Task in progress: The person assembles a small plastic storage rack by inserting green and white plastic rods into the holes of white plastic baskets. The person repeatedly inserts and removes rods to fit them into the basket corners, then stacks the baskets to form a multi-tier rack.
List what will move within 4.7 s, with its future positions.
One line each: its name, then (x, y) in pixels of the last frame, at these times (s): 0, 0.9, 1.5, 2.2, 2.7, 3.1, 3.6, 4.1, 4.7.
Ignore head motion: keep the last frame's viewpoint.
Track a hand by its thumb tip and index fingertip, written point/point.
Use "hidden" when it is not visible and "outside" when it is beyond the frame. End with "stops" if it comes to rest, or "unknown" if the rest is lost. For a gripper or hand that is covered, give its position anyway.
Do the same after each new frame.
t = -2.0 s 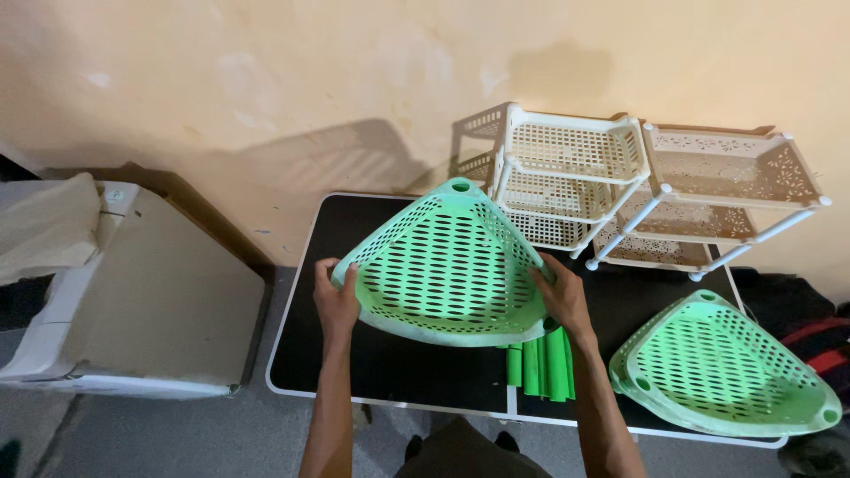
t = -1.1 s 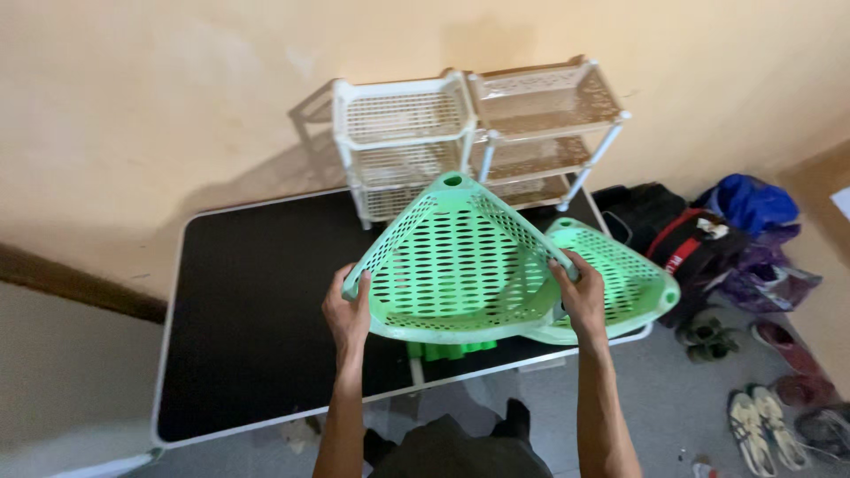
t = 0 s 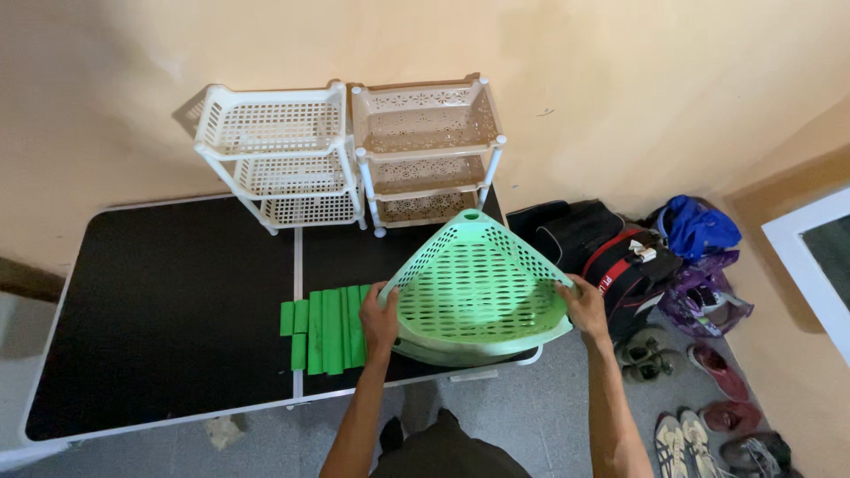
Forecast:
green triangular basket: (475, 291) (465, 303) (466, 296) (455, 295) (481, 297) stops
white plastic tiered rack: (288, 166) (288, 166) (288, 166) (288, 166) (288, 166) (288, 166) (288, 166) (284, 172) (237, 182)
white perforated tray: (275, 125) (275, 125) (275, 125) (275, 125) (275, 125) (275, 125) (275, 125) (281, 140) (234, 154)
left hand: (394, 289)/(390, 286) (393, 308)/(388, 304) (400, 307)/(402, 280) (387, 303)/(383, 282) (249, 315)/(248, 299) (209, 303)/(210, 289) (204, 136)/(194, 121) (220, 139)/(195, 111) (155, 152)/(136, 120)
right hand: (558, 285)/(558, 280) (538, 291)/(540, 280) (536, 285)/(527, 260) (502, 272)/(507, 249) (349, 284)/(348, 261) (274, 291)/(276, 266) (313, 136)/(322, 119) (340, 127)/(348, 117) (308, 135)/(319, 113)

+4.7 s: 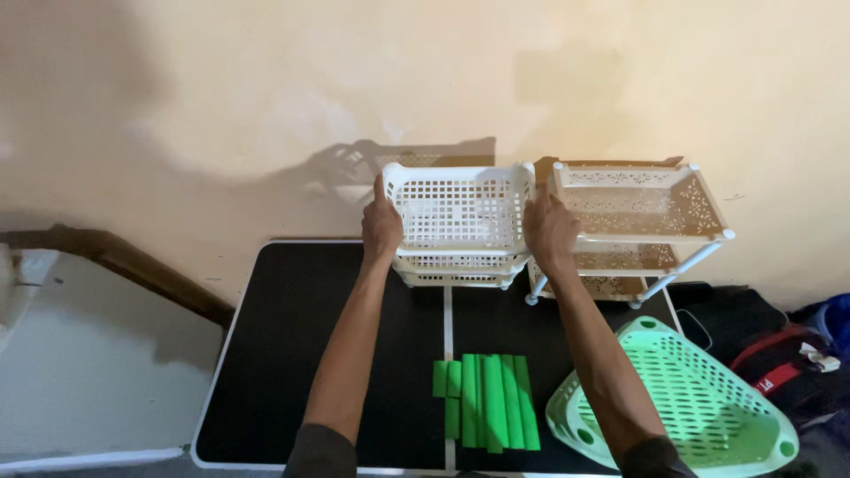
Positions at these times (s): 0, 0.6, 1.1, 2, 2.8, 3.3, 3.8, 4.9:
white plastic tiered rack: (457, 239) (387, 330) (385, 346) (380, 380) (271, 415) (300, 414) (298, 421) (316, 435)
white perforated tray: (457, 211) (391, 316) (390, 330) (399, 312) (379, 379) (402, 389) (398, 395) (418, 415)
left hand: (390, 202)/(381, 172) (301, 320)/(280, 286) (299, 333)/(281, 297) (327, 349)/(312, 290) (384, 395)/(368, 317) (380, 404)/(365, 363) (381, 400)/(378, 373) (386, 395)/(377, 378)
right hand: (530, 200)/(543, 181) (477, 315)/(495, 290) (475, 326)/(492, 300) (491, 313)/(497, 278) (347, 414)/(346, 371) (372, 393)/(371, 367) (375, 404)/(374, 378) (405, 375)/(411, 338)

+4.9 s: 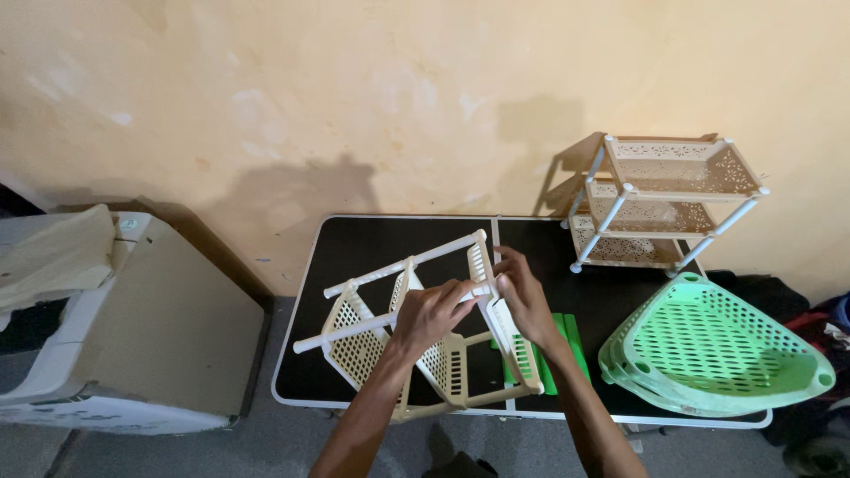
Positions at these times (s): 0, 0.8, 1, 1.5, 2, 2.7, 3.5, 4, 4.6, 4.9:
white plastic tiered rack: (418, 329) (412, 310) (408, 300) (394, 287) (382, 316) (379, 318) (415, 314) (410, 295) (365, 262) (367, 281)
white perforated tray: (502, 316) (501, 311) (494, 301) (490, 290) (476, 306) (470, 312) (500, 317) (487, 296) (445, 270) (446, 282)
left hand: (475, 301)/(469, 284) (486, 353)/(493, 341) (496, 353)/(486, 331) (482, 277)/(475, 252) (461, 289)/(462, 268) (458, 298)/(444, 287) (490, 341)/(490, 323) (484, 372)/(484, 357) (422, 258)/(421, 229) (418, 263)/(418, 242)
right hand: (496, 278)/(497, 253) (485, 262)/(484, 252) (478, 259)/(477, 245) (482, 270)/(486, 250) (465, 275)/(470, 260) (464, 289)/(471, 278) (510, 237)/(505, 243) (474, 226)/(475, 225) (427, 250)/(436, 236) (429, 259)/(434, 243)

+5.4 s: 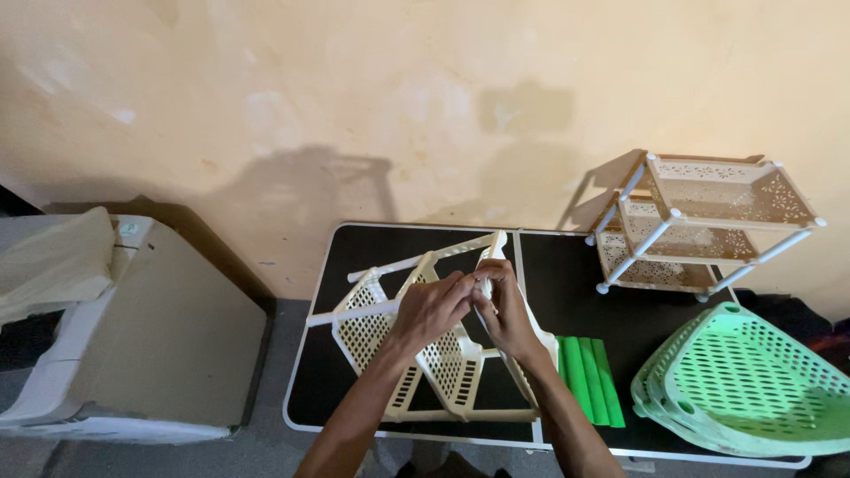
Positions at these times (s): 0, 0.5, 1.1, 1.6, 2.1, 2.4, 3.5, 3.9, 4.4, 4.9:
white plastic tiered rack: (428, 339) (417, 321) (417, 304) (422, 291) (426, 311) (426, 307) (427, 310) (406, 300) (398, 308) (398, 308)
white perforated tray: (518, 319) (505, 319) (507, 317) (522, 298) (524, 309) (522, 310) (584, 330) (566, 275) (437, 253) (411, 246)
white plastic rod: hidden hidden hidden hidden hidden hidden (370, 349) (342, 325) (342, 321) (341, 316)
left hand: (473, 298)/(474, 275) (482, 302)/(478, 283) (494, 346)/(498, 327) (479, 283)/(476, 250) (484, 291)/(485, 260) (482, 292)/(485, 257) (354, 244)/(362, 264) (337, 237)/(345, 245) (355, 231)/(372, 222) (385, 252)/(381, 231)
right hand: (474, 296)/(480, 277) (486, 296)/(488, 281) (495, 251)/(496, 255) (490, 268)/(496, 255) (482, 288)/(481, 267) (485, 288)/(478, 269) (604, 307)/(606, 282) (543, 295)/(541, 278) (434, 356)/(417, 348) (451, 308)/(445, 273)

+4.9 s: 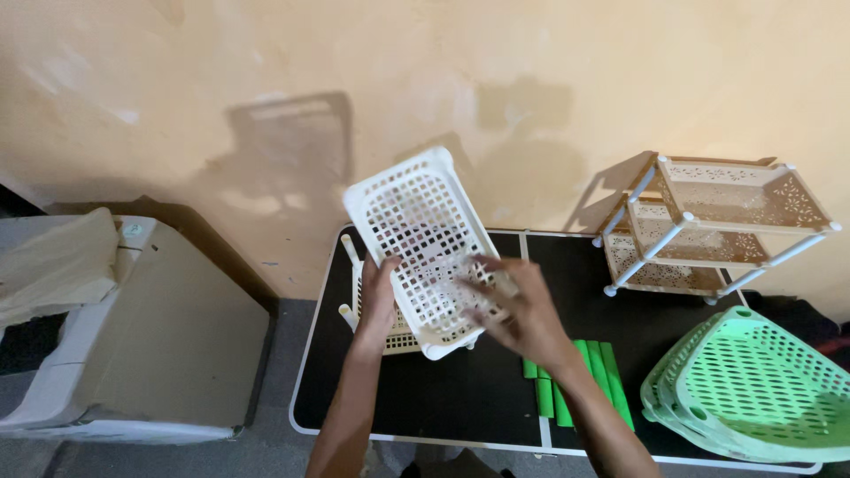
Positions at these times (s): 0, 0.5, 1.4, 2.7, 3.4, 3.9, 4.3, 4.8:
white perforated tray: (425, 252) (449, 245) (488, 243) (420, 249) (581, 251) (612, 229) (546, 259) (516, 282)
left hand: (399, 258)/(394, 236) (415, 287)/(404, 265) (388, 262)/(400, 240) (326, 285)/(323, 255) (479, 263)/(480, 232) (535, 234)/(534, 216) (494, 264)/(488, 251) (472, 292)/(465, 277)
right hand: (469, 318)/(464, 282) (522, 281)/(526, 258) (585, 278)/(579, 255) (504, 280)/(509, 257) (676, 298)/(672, 278) (701, 265)/(693, 252) (608, 277)/(612, 265) (567, 298)/(570, 286)

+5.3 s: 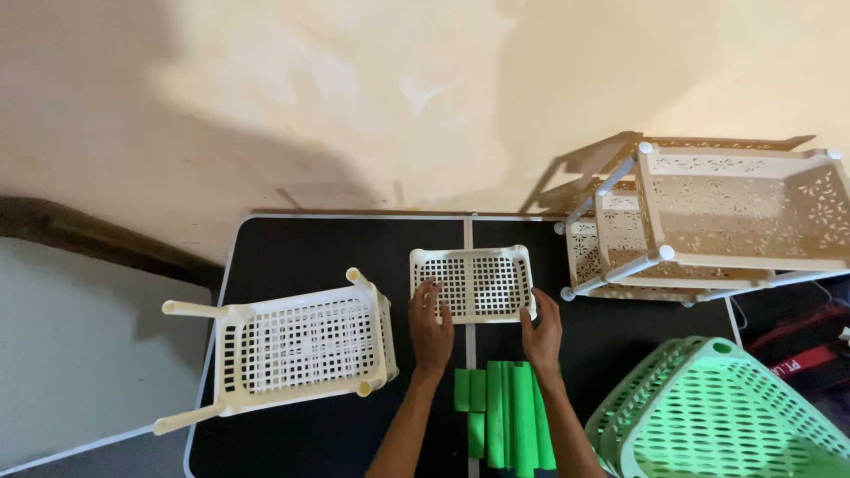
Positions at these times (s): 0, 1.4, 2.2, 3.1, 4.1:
white plastic tiered rack: (303, 348) (303, 348) (255, 337) (200, 423) (210, 346)
white perforated tray: (471, 284) (350, 437) stops
white plastic rod: (187, 418) (187, 418) (131, 364) (302, 448) (365, 434)
left hand: (443, 303)/(439, 283) (193, 405)/(168, 371) (150, 387)/(145, 350) (272, 453)/(257, 399) (176, 372)/(147, 346)
right hand: (525, 308)/(536, 288) (368, 368)/(395, 328) (356, 355)/(360, 332) (250, 465)/(249, 429) (357, 375)/(374, 338)

